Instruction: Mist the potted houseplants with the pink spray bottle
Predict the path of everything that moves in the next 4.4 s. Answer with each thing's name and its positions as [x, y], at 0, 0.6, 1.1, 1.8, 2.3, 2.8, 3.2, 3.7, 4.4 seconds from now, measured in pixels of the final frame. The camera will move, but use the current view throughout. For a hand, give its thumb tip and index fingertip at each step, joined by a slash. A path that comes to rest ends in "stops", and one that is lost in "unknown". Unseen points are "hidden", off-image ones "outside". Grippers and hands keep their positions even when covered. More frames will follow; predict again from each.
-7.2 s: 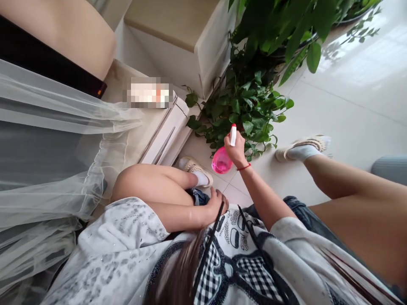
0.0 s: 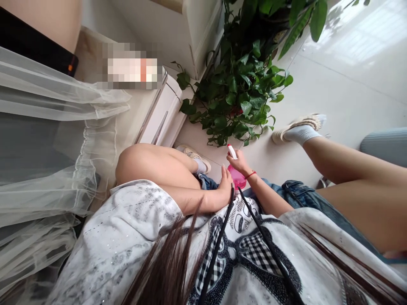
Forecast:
pink spray bottle: [237, 172] [226, 149] [214, 131] [202, 131] [202, 130] [205, 122] [204, 119] [205, 113] [204, 112]
left hand: [237, 182]/[243, 176] [237, 137]/[235, 119] [223, 111]/[224, 111] [217, 109]/[217, 108] [212, 103]/[211, 112] [214, 94]/[214, 101] [212, 89]/[211, 93] [211, 83]/[213, 87] [210, 81]/[210, 86]
right hand: [229, 156]/[231, 156] [223, 116]/[232, 120] [208, 111]/[211, 105] [196, 143]/[207, 134] [195, 142]/[206, 134] unknown

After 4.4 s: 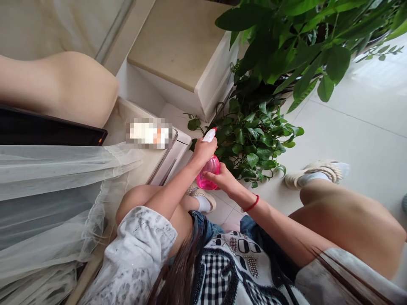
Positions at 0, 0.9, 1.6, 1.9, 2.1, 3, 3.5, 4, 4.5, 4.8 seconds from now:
pink spray bottle: [209, 167] [212, 163] [212, 156] [212, 157] [213, 156] [222, 139] [226, 139] [228, 142] [234, 152] [236, 159]
left hand: [216, 139]/[216, 144] [221, 134]/[220, 140] [221, 124]/[220, 132] [219, 124]/[218, 133] [220, 123]/[219, 131] [231, 106]/[230, 117] [233, 105]/[233, 115] [240, 110]/[239, 119] [250, 119]/[249, 128] [251, 129]/[249, 138]
right hand: [202, 173]/[212, 167] [205, 168]/[214, 162] [204, 161]/[216, 156] [204, 162]/[214, 156] [205, 161]/[215, 155] [216, 136]/[226, 139] [219, 135]/[231, 138] [220, 140]/[231, 141] [227, 149]/[237, 150] [230, 161]/[242, 160]

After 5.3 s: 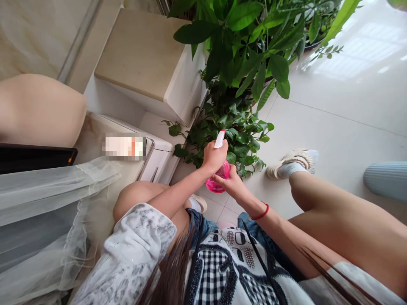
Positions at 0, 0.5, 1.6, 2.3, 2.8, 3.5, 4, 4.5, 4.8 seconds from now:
pink spray bottle: [218, 171] [220, 180] [210, 166] [214, 187] [219, 193] [214, 197] [202, 206] [198, 182] [197, 183]
left hand: [225, 140]/[225, 151] [225, 148]/[225, 157] [218, 139]/[218, 141] [222, 163]/[222, 168] [225, 168]/[225, 175] [221, 187]/[216, 178] [220, 215]/[205, 192] [222, 210]/[205, 188] [226, 211]/[208, 186]
right hand: [210, 174]/[223, 168] [211, 186]/[224, 176] [200, 171]/[213, 166] [205, 191]/[218, 188] [210, 199]/[223, 193] [204, 201]/[207, 177] [198, 200]/[198, 189] [198, 166]/[199, 168] [194, 168]/[195, 169]

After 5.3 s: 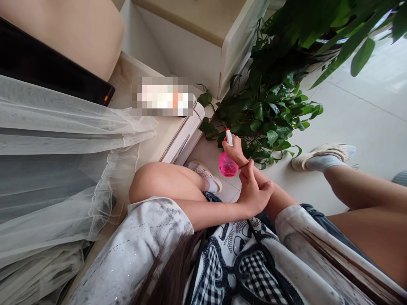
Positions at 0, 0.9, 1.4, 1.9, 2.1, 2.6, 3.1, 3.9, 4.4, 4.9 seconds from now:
pink spray bottle: [229, 159] [224, 168] [230, 176] [237, 185] [236, 187] [248, 199] [249, 197] [259, 198] [262, 199] [266, 188]
left hand: [271, 184]/[250, 160] [266, 186]/[244, 168] [272, 205]/[253, 180] [271, 222]/[264, 195] [264, 227]/[265, 202] [267, 236]/[269, 217] [262, 232]/[257, 220] [264, 232]/[259, 223] [266, 236]/[259, 226] [265, 236]/[259, 225]
right hand: [225, 143]/[227, 143] [217, 156]/[218, 154] [225, 165]/[224, 162] [233, 172]/[234, 171] [233, 174]/[235, 174] [244, 187]/[245, 184] [245, 185]/[246, 185] [256, 183]/[257, 183] [264, 183]/[264, 184] [264, 172]/[264, 169]

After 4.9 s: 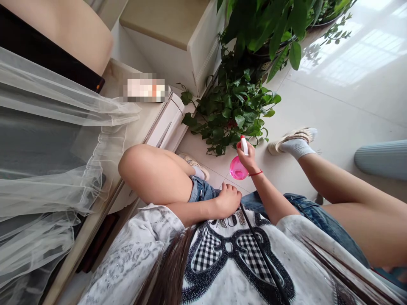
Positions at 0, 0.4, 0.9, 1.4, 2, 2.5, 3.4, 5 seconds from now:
pink spray bottle: [240, 164] [240, 159] [252, 154] [288, 146] [285, 133] [282, 127] [276, 116] [260, 102]
left hand: [238, 200]/[235, 194] [237, 199]/[235, 194] [238, 200]/[236, 192] [238, 189]/[238, 184] [224, 172]/[225, 168] [221, 175]/[221, 173] [220, 174]/[222, 171] [221, 175]/[224, 171]
right hand: [237, 150]/[237, 148] [238, 142]/[241, 144] [248, 135]/[250, 137] [273, 125]/[273, 125] [273, 112]/[272, 114] unknown

